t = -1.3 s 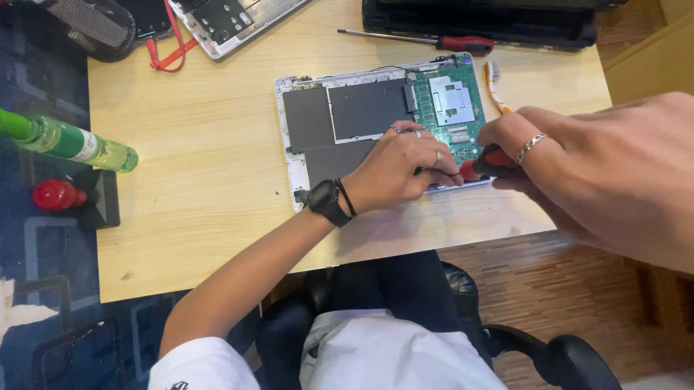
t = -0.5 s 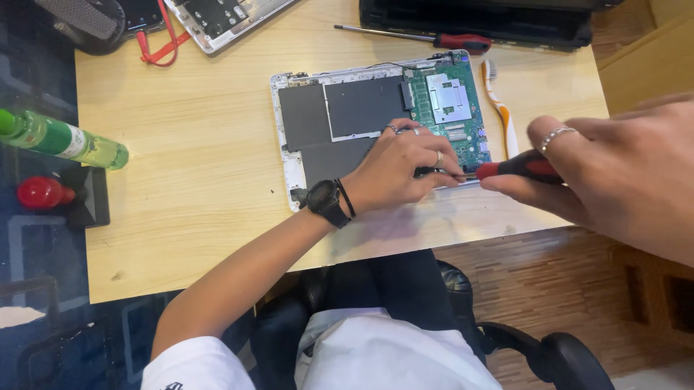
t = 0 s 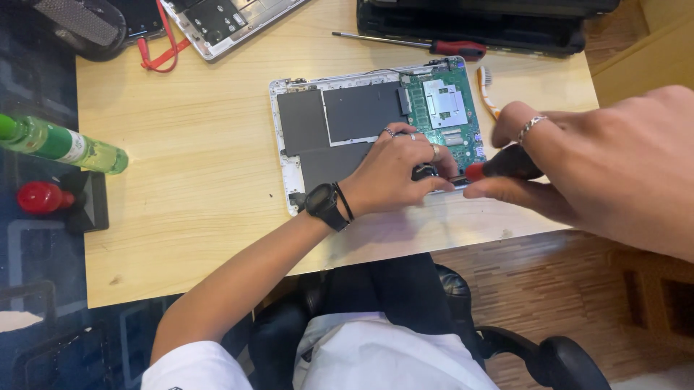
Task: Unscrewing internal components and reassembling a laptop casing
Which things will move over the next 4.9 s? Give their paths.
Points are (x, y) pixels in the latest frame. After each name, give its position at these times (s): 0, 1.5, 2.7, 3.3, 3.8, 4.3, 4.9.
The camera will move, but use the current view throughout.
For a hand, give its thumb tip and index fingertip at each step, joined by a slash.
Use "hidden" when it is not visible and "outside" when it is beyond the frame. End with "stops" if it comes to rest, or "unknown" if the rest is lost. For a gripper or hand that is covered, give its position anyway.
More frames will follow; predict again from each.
large red and black screwdriver: (497, 167) (503, 176) (509, 154) (505, 167) (505, 168) (503, 159) (499, 168)
left hand: (454, 186)/(447, 180) (453, 183)/(457, 185) (455, 190)/(458, 177) (454, 184)/(450, 181) (452, 182)/(454, 184) (454, 188)/(454, 181) (445, 175)/(456, 182)
right hand: (477, 194)/(523, 137) (528, 187)/(508, 153) (475, 168)/(514, 115) (482, 181)/(508, 121) (482, 177)/(516, 129) (480, 168)/(514, 129) (508, 184)/(520, 150)

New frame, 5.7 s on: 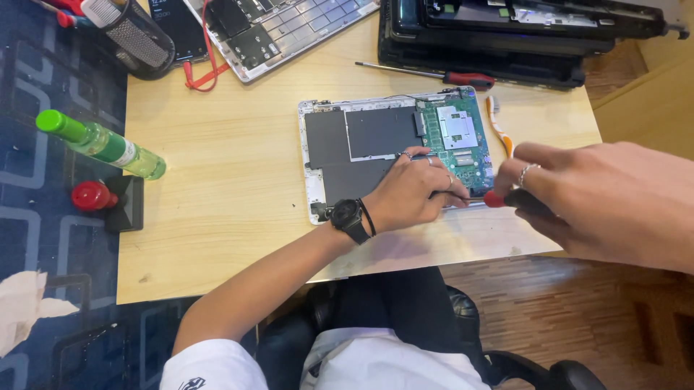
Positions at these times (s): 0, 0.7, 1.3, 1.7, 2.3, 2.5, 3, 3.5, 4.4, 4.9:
large red and black screwdriver: (510, 199) (511, 186) (516, 183) (563, 132) hidden hidden hidden hidden (268, 31) (278, 40)
left hand: (454, 193)/(465, 201) (456, 194)/(459, 200) (460, 198)/(470, 197) (439, 153)/(446, 106) (275, 39)/(306, 54) (264, 38)/(269, 77) (253, 36)/(267, 72) (253, 38)/(276, 57) (253, 36)/(291, 47) (266, 39)/(300, 52)
right hand: (521, 204)/(507, 185) (507, 205)/(507, 158) (505, 182)/(578, 174) (589, 120)/(561, 131) (305, 198)/(310, 184) (293, 212)/(299, 199) (287, 190)/(298, 194) (296, 160)/(304, 160) (307, 154)/(313, 154) (312, 152)/(319, 154)

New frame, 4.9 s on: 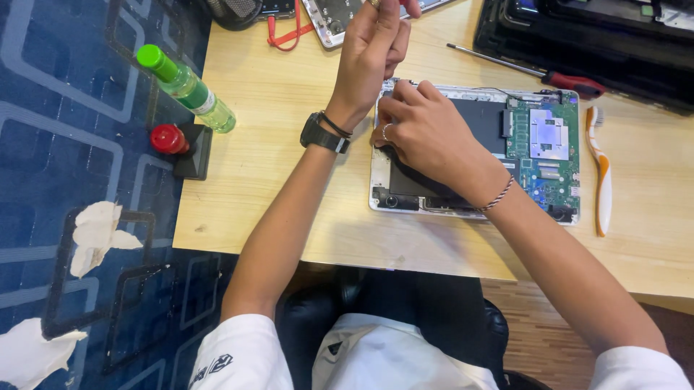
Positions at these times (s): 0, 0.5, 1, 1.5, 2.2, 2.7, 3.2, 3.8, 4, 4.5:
large red and black screwdriver: (401, 3) (402, 1) (404, 7) (405, 4) (465, 58) (444, 72) (433, 81) (575, 35) (576, 34) (586, 35)
left hand: (392, 0)/(418, 21) (391, 3)/(414, 24) (393, 6)/(415, 27) (392, 7)/(417, 27) (414, 47)/(417, 77) (356, 4)/(369, 28) (364, 7)/(373, 39) (422, 89)/(437, 89) (432, 85)/(440, 86) (440, 71)/(440, 79)
right hand: (388, 133)/(394, 137) (379, 136)/(393, 141) (373, 140)/(390, 146) (384, 137)/(386, 137) (473, 26)/(476, 32) (432, 73)/(431, 75) (416, 79)/(411, 92) (649, 0)/(600, 8) (651, 1)/(603, 5) (661, 6)/(611, 11)

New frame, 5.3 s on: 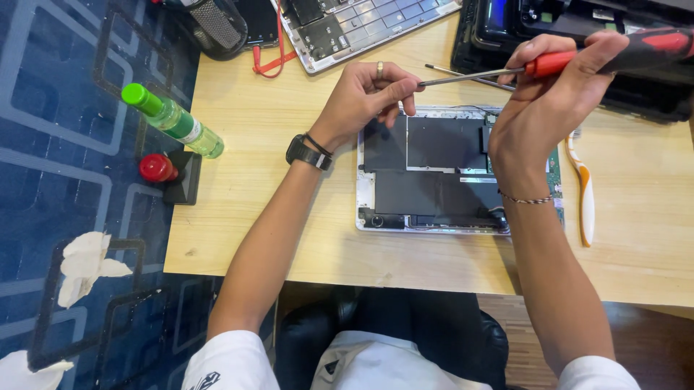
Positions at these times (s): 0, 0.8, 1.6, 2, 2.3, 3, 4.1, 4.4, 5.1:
large red and black screwdriver: (553, 64) (544, 49) (431, 113) (423, 117) (420, 119) (388, 113) (368, 150) (365, 121) hidden
tiny black screw: (421, 83) (410, 60) (358, 168) (358, 167) (357, 167) hidden hidden hidden hidden
left hand: (415, 84)/(417, 92) (394, 62)/(414, 66) (368, 42)/(397, 60) (370, 42)/(397, 60) (370, 43)/(398, 60) (376, 130)/(390, 113) (353, 149)/(372, 152) (372, 155)/(369, 153) (374, 161)/(369, 157)
right hand: (616, 49)/(581, 44) (593, 37)/(557, 38) (420, 113)/(413, 116) (411, 117)/(406, 123) (405, 119)/(401, 124) (361, 138)/(386, 116) (403, 138)/(404, 126) (390, 130)/(377, 88) (372, 116)/(384, 102)

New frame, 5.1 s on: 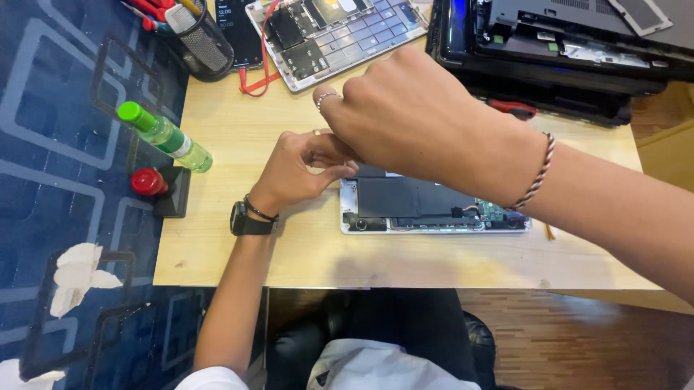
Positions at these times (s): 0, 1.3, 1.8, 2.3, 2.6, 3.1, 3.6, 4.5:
large red and black screwdriver: hidden (348, 133) (333, 134) (317, 135) (324, 128) (337, 147) (334, 137) (347, 147)
left hand: (356, 168)/(352, 165) (354, 162)/(336, 172) (359, 172)/(358, 159) (339, 165)/(346, 168) (327, 165)/(354, 164) (332, 165)/(357, 166) (339, 162)/(333, 171) (326, 164)/(353, 174)
right hand: (351, 126)/(361, 114) (354, 141)/(367, 107) (340, 130)/(368, 109) (341, 126)/(326, 98) (319, 134)/(346, 96) (358, 147)/(334, 112) (311, 153)/(395, 126) (342, 148)/(357, 113)

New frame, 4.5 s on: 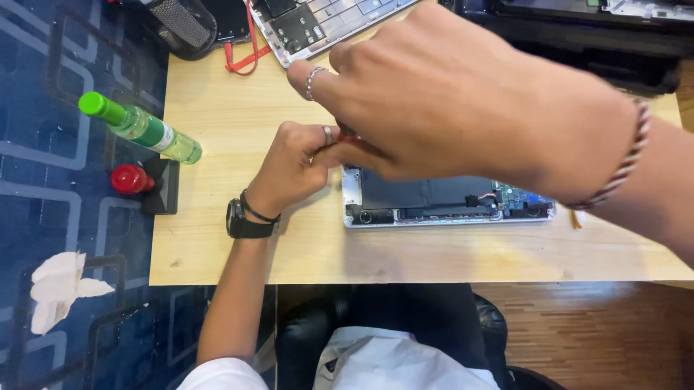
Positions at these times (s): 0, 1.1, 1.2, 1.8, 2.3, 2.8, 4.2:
large red and black screwdriver: (346, 131) hidden hidden hidden (313, 121) (310, 96) (271, 158)
left hand: (324, 150)/(355, 160) (313, 156)/(310, 163) (319, 154)/(310, 162) (322, 145)/(306, 159) (322, 153)/(308, 163) (302, 123)/(316, 128) (287, 186)/(255, 166)
right hand: (339, 135)/(357, 92) (342, 106)/(358, 108) (347, 106)/(367, 115) (378, 128)/(334, 103) (286, 147)/(352, 116) (494, 76)/(510, 46) (579, 130)/(583, 140)

